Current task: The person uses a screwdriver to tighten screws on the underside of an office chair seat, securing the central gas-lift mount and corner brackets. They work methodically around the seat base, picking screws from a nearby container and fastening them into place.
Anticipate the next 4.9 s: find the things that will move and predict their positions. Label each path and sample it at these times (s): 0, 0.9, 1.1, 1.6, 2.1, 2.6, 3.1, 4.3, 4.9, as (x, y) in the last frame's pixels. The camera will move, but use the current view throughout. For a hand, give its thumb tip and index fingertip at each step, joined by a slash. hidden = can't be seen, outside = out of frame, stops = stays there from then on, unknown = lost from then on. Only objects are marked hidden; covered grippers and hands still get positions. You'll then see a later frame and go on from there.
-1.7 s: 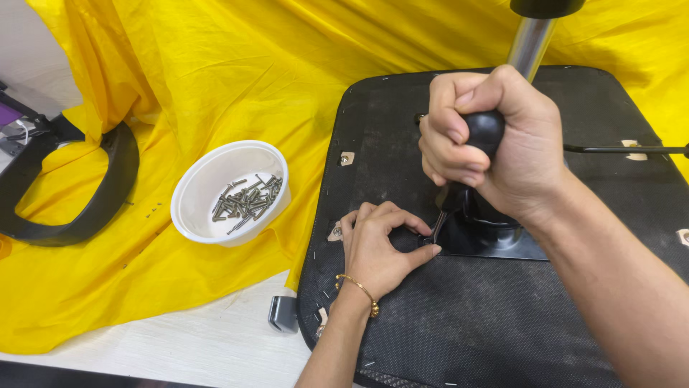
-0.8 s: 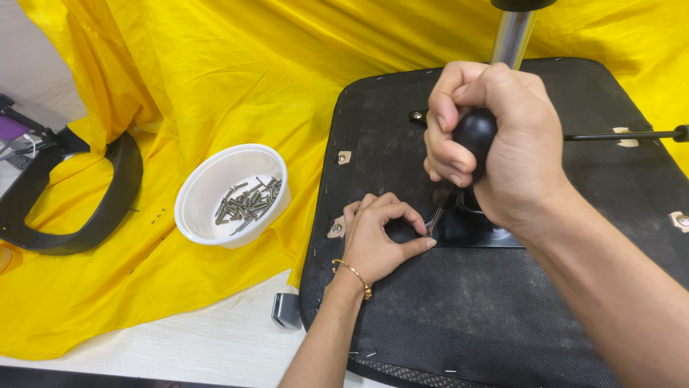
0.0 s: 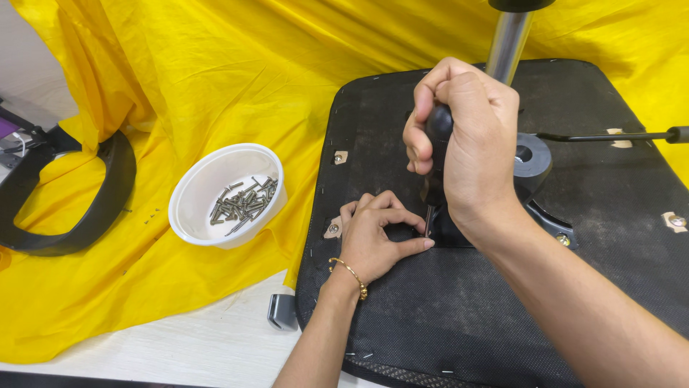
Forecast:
black-handled screwdriver: (436, 167) (468, 163) (473, 166) (462, 181) (504, 196) (475, 196) (462, 192) (410, 172) (416, 168)
left hand: (431, 251)/(421, 234) (434, 254)/(424, 235) (435, 253)/(426, 234) (433, 250)/(425, 235) (413, 241)/(425, 233) (411, 239)/(422, 230) (412, 242)/(422, 232) (421, 248)/(406, 238) (420, 250)/(408, 238)
right hand: (447, 76)/(423, 113) (488, 77)/(468, 111) (497, 84)/(477, 119) (487, 88)/(462, 133) (575, 103)/(530, 149) (512, 110)/(489, 157) (478, 108)/(465, 151) (374, 125)/(345, 127) (405, 100)/(392, 115)

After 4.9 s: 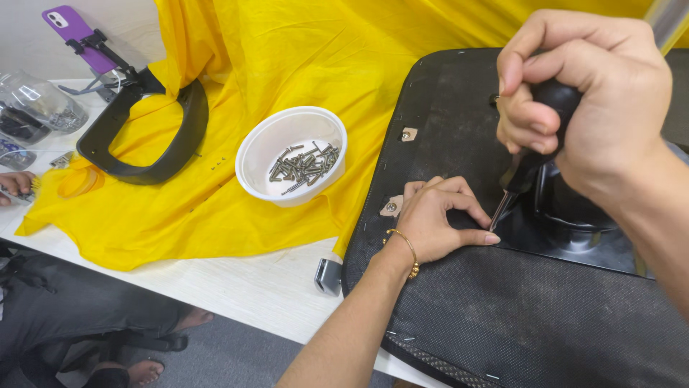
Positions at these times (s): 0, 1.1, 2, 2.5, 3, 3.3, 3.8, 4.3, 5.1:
black-handled screwdriver: (531, 151) (499, 159) (525, 153) (510, 157) (493, 160) (522, 148) (527, 159) (511, 172) (519, 156)
right hand: (536, 67)/(514, 84) (500, 74)/(475, 109) (528, 67)/(508, 115) (496, 74)/(491, 119) (472, 80)/(462, 126) (535, 58)/(508, 107) (551, 77)/(519, 126) (530, 93)/(498, 138) (534, 72)/(518, 140)

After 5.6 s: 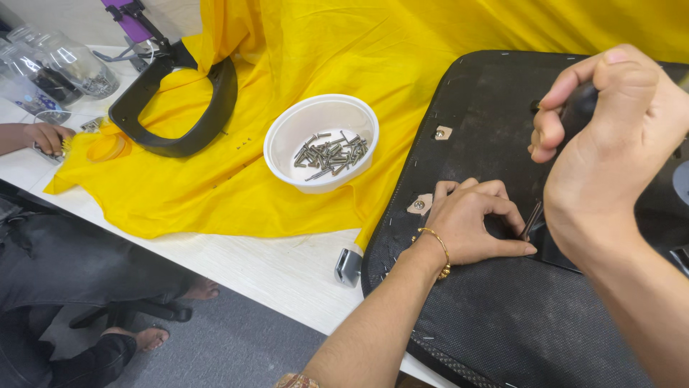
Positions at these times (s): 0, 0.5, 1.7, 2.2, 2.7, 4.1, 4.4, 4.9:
black-handled screwdriver: (560, 156) (586, 153) (558, 150) (555, 154) (577, 150) (622, 190) (633, 186) (611, 184)
silver screw: (524, 238) (526, 238) (520, 233) (520, 235) (522, 238) (533, 251) stops
left hand: (529, 258)/(514, 240) (528, 255)/(516, 241) (527, 250)/(510, 237) (524, 253)/(507, 236) (523, 254)/(513, 236) (533, 273)/(534, 234) stops
right hand: (616, 58)/(554, 106) (659, 44)/(560, 79) (603, 58)/(538, 83) (546, 93)/(542, 81) (557, 129)/(588, 66) (635, 195)/(631, 109) (652, 195)/(658, 99) (626, 195)/(635, 96)

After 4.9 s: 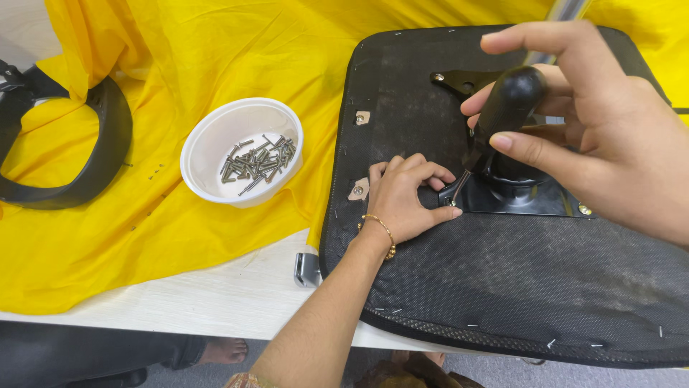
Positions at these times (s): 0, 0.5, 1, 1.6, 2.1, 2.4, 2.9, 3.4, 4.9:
black-handled screwdriver: (493, 129) (476, 141) (527, 129) (518, 104) (531, 122) (514, 129) (515, 136) (504, 135) (465, 135)
right hand: (505, 136)/(495, 54) (469, 155)/(494, 84) (525, 149)/(530, 62) (495, 101)/(541, 47) (504, 152)/(504, 105) (515, 160)/(506, 113) (527, 148)/(545, 96) (530, 160)/(482, 120) (469, 172)/(446, 139)

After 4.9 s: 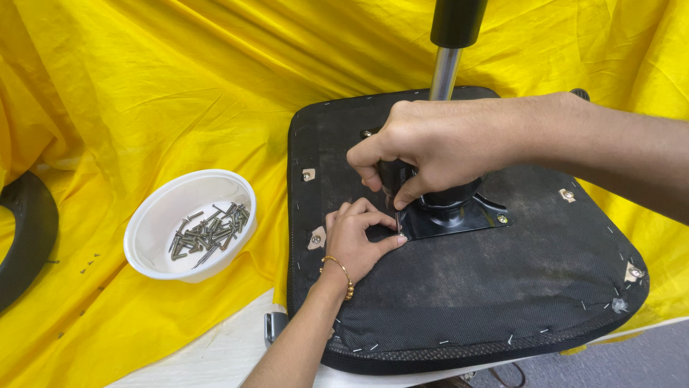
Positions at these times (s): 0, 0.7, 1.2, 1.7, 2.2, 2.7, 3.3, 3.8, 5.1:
black-handled screwdriver: (394, 183) (418, 164) (420, 173) (426, 166) (419, 167) (416, 165) (426, 169) (464, 169) (434, 179)
right hand: (403, 211)/(381, 188) (394, 177)/(411, 147) (422, 200)/(404, 178) (417, 184)/(432, 149) (431, 180)/(410, 147) (410, 185)/(410, 142) (408, 153)/(486, 142) (459, 183)/(460, 136) (454, 194)/(417, 170)

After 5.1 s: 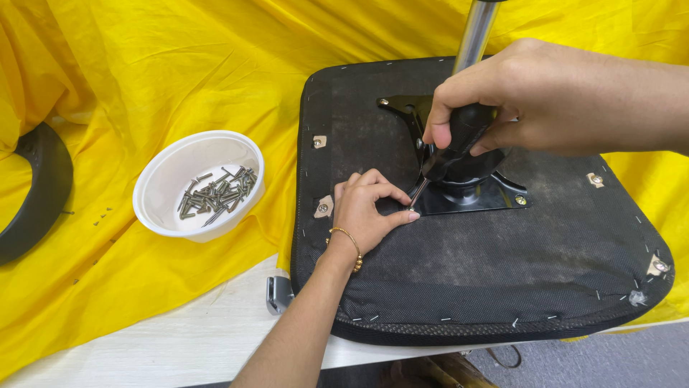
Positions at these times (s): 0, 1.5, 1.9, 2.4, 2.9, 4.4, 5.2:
black-handled screwdriver: (449, 149) (450, 136) (469, 146) (458, 154) (458, 154) (424, 150) (429, 143)
right hand: (469, 166)/(431, 138) (445, 150)/(488, 104) (495, 161)/(461, 131) (472, 176)/(455, 141) (452, 167)/(478, 136) (434, 175)/(452, 117) (458, 146)/(412, 134)

